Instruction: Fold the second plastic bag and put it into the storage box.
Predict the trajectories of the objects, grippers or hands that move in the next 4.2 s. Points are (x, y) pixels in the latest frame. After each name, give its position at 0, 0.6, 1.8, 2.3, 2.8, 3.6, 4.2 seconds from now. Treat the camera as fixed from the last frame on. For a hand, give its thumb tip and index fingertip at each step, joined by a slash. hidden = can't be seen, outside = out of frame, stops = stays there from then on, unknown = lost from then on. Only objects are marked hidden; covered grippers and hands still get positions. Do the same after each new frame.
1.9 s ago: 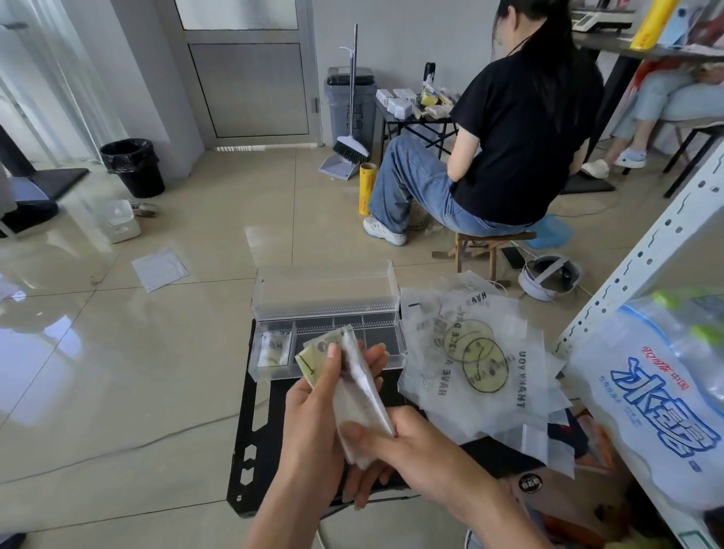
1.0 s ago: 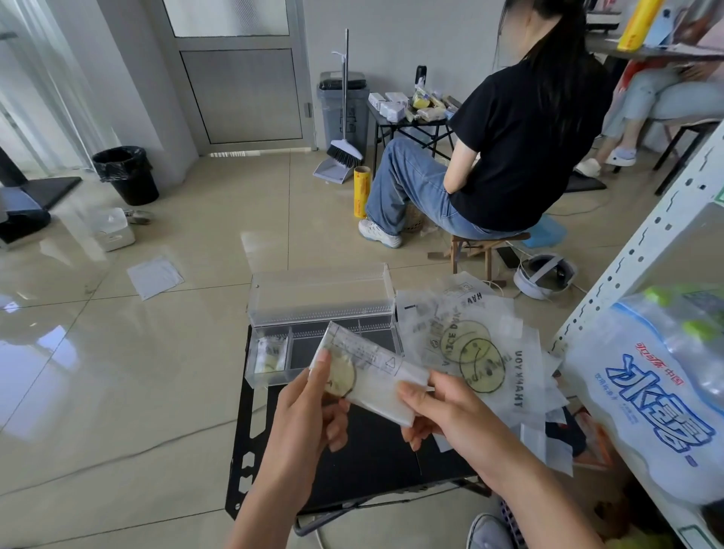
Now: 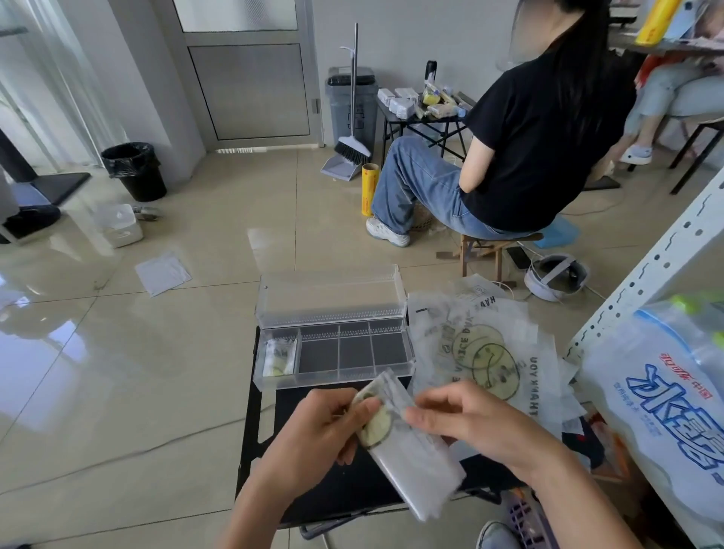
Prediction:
translucent smiley-face plastic bag: (405, 444) (361, 371) (366, 369) (354, 358) (338, 353) (309, 348) (314, 345)
left hand: (376, 399)/(362, 436) (357, 367)/(368, 361) (370, 371)/(371, 382) (354, 360)/(361, 359) (328, 340)/(336, 353) (319, 372)/(328, 345) (327, 375)/(326, 360)
right hand: (403, 409)/(399, 421) (369, 350)/(368, 364) (375, 340)/(369, 365) (360, 355)/(357, 362) (347, 342)/(344, 369) (317, 343)/(323, 339) (328, 321)/(331, 329)

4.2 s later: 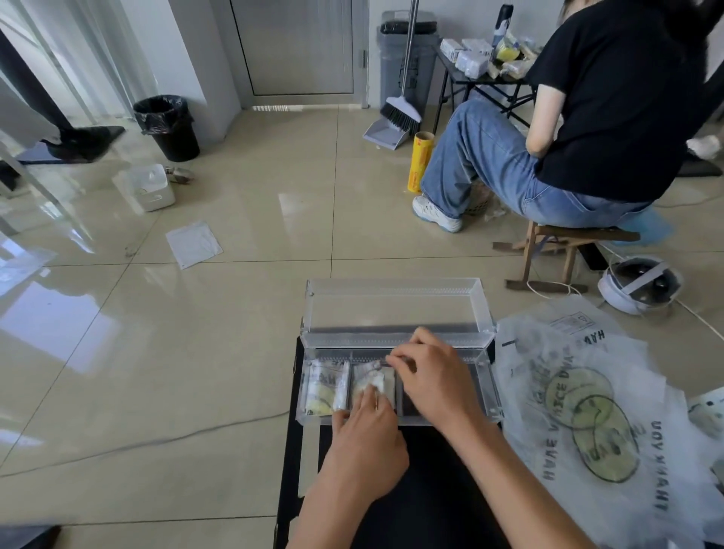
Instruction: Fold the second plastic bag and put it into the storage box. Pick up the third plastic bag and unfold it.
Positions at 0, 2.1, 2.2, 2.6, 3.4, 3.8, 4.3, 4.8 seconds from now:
translucent smiley-face plastic bag: (372, 381) hidden hidden hidden (412, 458) stops
translucent smiley-face plastic bag: (604, 438) outside outside (555, 548) (574, 517) outside outside outside
left hand: (389, 427)/(384, 398) outside/(460, 537) outside outside (394, 472)/(497, 529) (350, 469)/outside (436, 548)/(409, 477) outside/(482, 517)

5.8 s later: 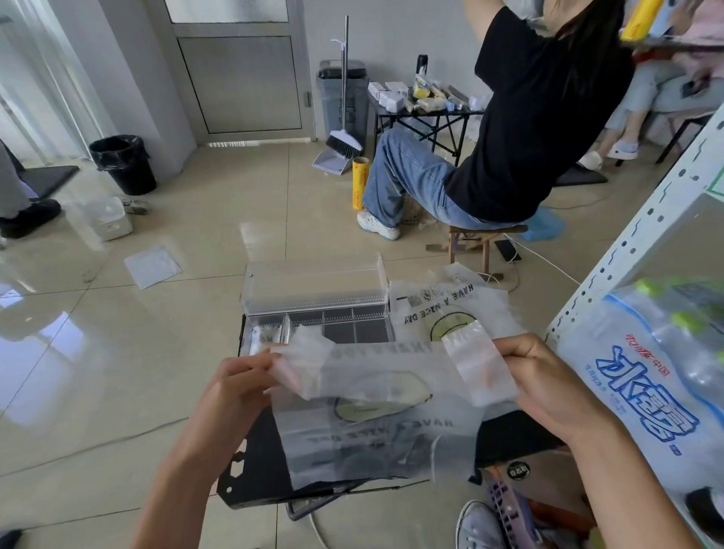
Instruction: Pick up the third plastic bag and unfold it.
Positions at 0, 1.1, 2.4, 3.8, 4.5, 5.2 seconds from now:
translucent smiley-face plastic bag: (385, 405) (376, 374) (383, 408) (370, 384) stops
left hand: (278, 381)/(303, 389) (312, 369)/(313, 367) (296, 387)/(308, 372) (292, 350)/(294, 341) (284, 349)/(292, 354) (295, 373)/(299, 363)
right hand: (481, 367)/(463, 365) (454, 357)/(439, 316) (460, 367)/(441, 347) (457, 320)/(449, 336) (448, 321)/(443, 324) (435, 365)/(431, 356)

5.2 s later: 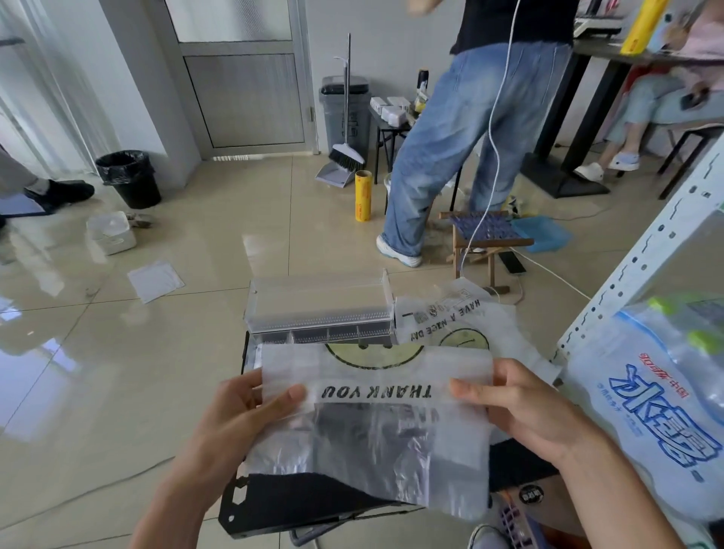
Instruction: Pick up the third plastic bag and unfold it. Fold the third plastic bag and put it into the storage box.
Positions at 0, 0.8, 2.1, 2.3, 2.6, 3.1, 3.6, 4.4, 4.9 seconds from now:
translucent smiley-face plastic bag: (376, 413) (376, 405) (368, 391) (371, 387) (371, 385) (347, 365) (332, 399) (373, 469) (367, 423)
left hand: (301, 398)/(305, 387) (300, 397)/(307, 396) (299, 387)/(295, 375) (305, 377)/(299, 369) (302, 391)/(296, 358) (269, 346)/(256, 364) (277, 354)/(290, 337) (341, 369)/(365, 369) (376, 402)/(390, 393)
right hand: (446, 389)/(440, 378) (458, 377)/(446, 370) (444, 372)/(438, 365) (449, 352)/(443, 360) (446, 357)/(443, 346) (424, 371)/(416, 358) (409, 433)/(415, 415) (369, 506)/(394, 501) (360, 461)/(354, 454)

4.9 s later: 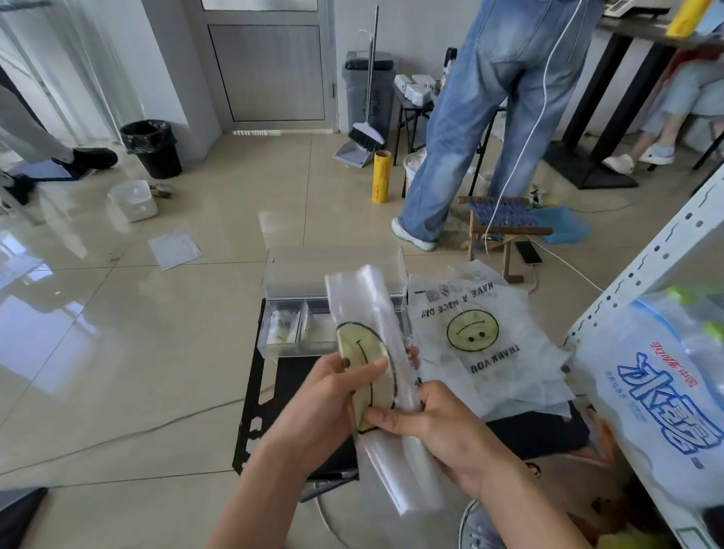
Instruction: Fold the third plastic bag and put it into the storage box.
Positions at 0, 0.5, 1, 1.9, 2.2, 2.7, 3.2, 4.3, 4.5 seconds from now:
translucent smiley-face plastic bag: (377, 383) (347, 359) (369, 375) (399, 388) (398, 416) (395, 409) (391, 398) (372, 378) (371, 378)
left hand: (387, 363)/(400, 358) (354, 342)/(372, 330) (376, 358)/(395, 364) (370, 351)/(393, 347) (371, 361)/(393, 340) (380, 379)/(394, 374) (367, 353)/(402, 358) (355, 334)/(367, 341) (350, 336)/(360, 343)
right hand: (368, 416)/(363, 411) (338, 403)/(342, 402) (381, 366)/(371, 371) (409, 362)/(394, 341) (413, 376)/(423, 379) (429, 374)/(423, 390) (421, 364)/(403, 380) (375, 380)/(373, 378) (374, 380)/(372, 381)

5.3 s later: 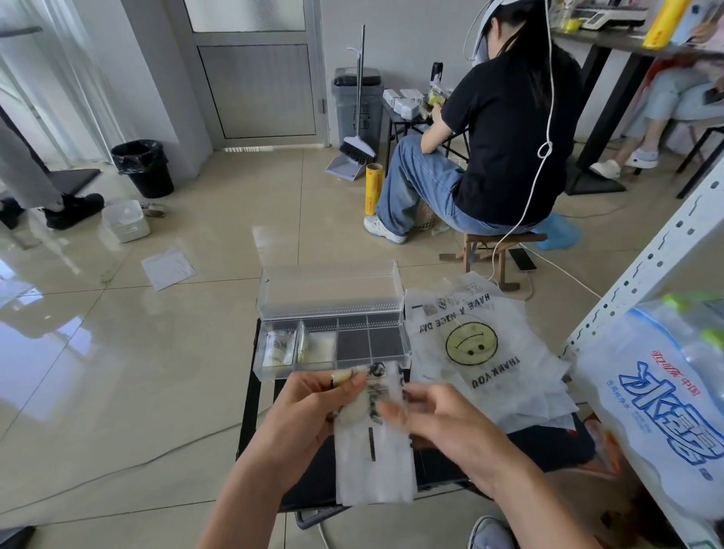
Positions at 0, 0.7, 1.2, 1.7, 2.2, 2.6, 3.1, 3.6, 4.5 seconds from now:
translucent smiley-face plastic bag: (373, 432) (385, 396) (392, 387) (391, 406) (376, 388) (382, 387) (362, 348) (357, 330) (349, 337)
left hand: (365, 380)/(381, 391) (375, 384)/(386, 387) (377, 376)/(387, 362) (410, 398)/(396, 395) (391, 395)/(391, 400) (398, 392)/(406, 417) (363, 344)/(381, 366) (344, 345)/(349, 354) (359, 367)/(366, 343)
right hand: (375, 405)/(377, 402) (385, 390)/(379, 396) (400, 395)/(382, 369) (407, 405)/(398, 408) (388, 375)/(387, 405) (396, 348)/(395, 390) (371, 321)/(363, 357) (369, 323)/(375, 327) (360, 319)/(364, 324)

